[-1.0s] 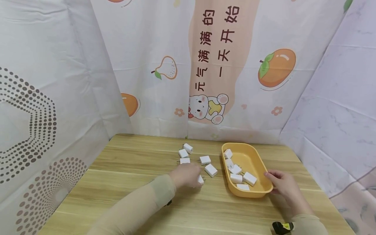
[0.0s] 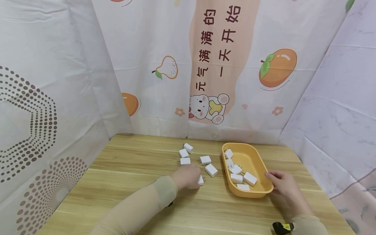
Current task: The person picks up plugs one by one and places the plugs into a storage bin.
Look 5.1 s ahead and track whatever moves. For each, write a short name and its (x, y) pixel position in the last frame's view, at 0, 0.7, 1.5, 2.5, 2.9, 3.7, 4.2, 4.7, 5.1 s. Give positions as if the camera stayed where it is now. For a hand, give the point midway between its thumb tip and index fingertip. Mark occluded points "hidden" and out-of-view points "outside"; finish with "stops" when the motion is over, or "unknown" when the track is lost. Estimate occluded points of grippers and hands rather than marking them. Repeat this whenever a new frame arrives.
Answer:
white plug adapter: (200, 180) (202, 172) (204, 155) (229, 155) (238, 160) stops
left hand: (199, 185) (205, 177) (211, 158) (237, 158) (245, 162) (245, 165) (244, 166) (242, 165) (238, 161)

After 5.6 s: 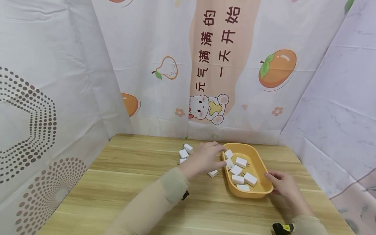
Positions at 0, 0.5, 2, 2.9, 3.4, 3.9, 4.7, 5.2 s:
white plug adapter: (183, 161) (183, 161) (183, 161) (188, 161) (189, 164) (189, 165) (196, 158) (202, 157)
left hand: (230, 158) (210, 155) (195, 154) (190, 166) (189, 169) (189, 170) (201, 160) (209, 159)

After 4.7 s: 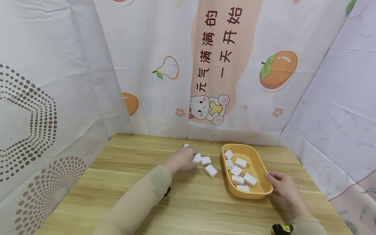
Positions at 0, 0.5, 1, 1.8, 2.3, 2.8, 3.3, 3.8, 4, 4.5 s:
white plug adapter: (197, 158) (203, 157) (206, 158) (226, 158) (242, 160) (243, 162) (244, 169) (241, 169) (240, 168) (238, 168)
left hand: (201, 161) (209, 159) (212, 160) (232, 160) (247, 162) (249, 165) (248, 169) (248, 167) (247, 165) (241, 157)

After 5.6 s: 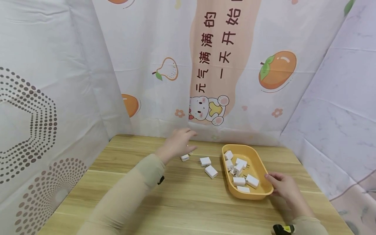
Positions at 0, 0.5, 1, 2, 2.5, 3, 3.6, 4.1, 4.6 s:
white plug adapter: (184, 157) (184, 157) (184, 157) (187, 156) (190, 165) (190, 167) (189, 168) (189, 167) (195, 157)
left hand: (201, 142) (197, 143) (192, 151) (189, 158) (191, 168) (192, 167) (191, 169) (191, 167) (200, 159)

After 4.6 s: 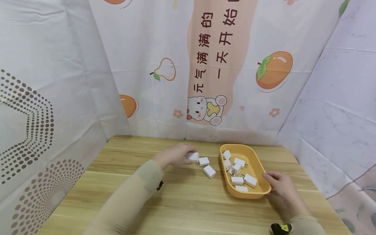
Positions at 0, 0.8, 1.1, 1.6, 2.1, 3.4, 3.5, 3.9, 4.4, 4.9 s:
white plug adapter: (193, 157) (197, 160) (208, 161) (226, 163) (243, 171) (238, 179) stops
left hand: (198, 159) (205, 163) (214, 164) (233, 166) (249, 172) (245, 172) (243, 169) (232, 158) (212, 147) (203, 146)

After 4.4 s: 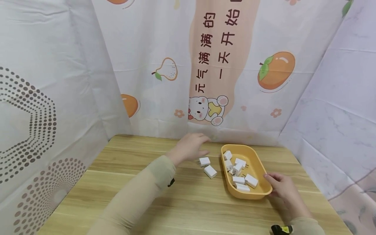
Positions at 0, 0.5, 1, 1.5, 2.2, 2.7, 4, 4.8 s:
small white plug adapter: (188, 149) (188, 149) (188, 149) (188, 149) (191, 149) (189, 150) (201, 144) (215, 147)
left hand: (214, 147) (204, 146) (201, 145) (196, 147) (193, 149) (189, 151) (204, 147) (219, 150)

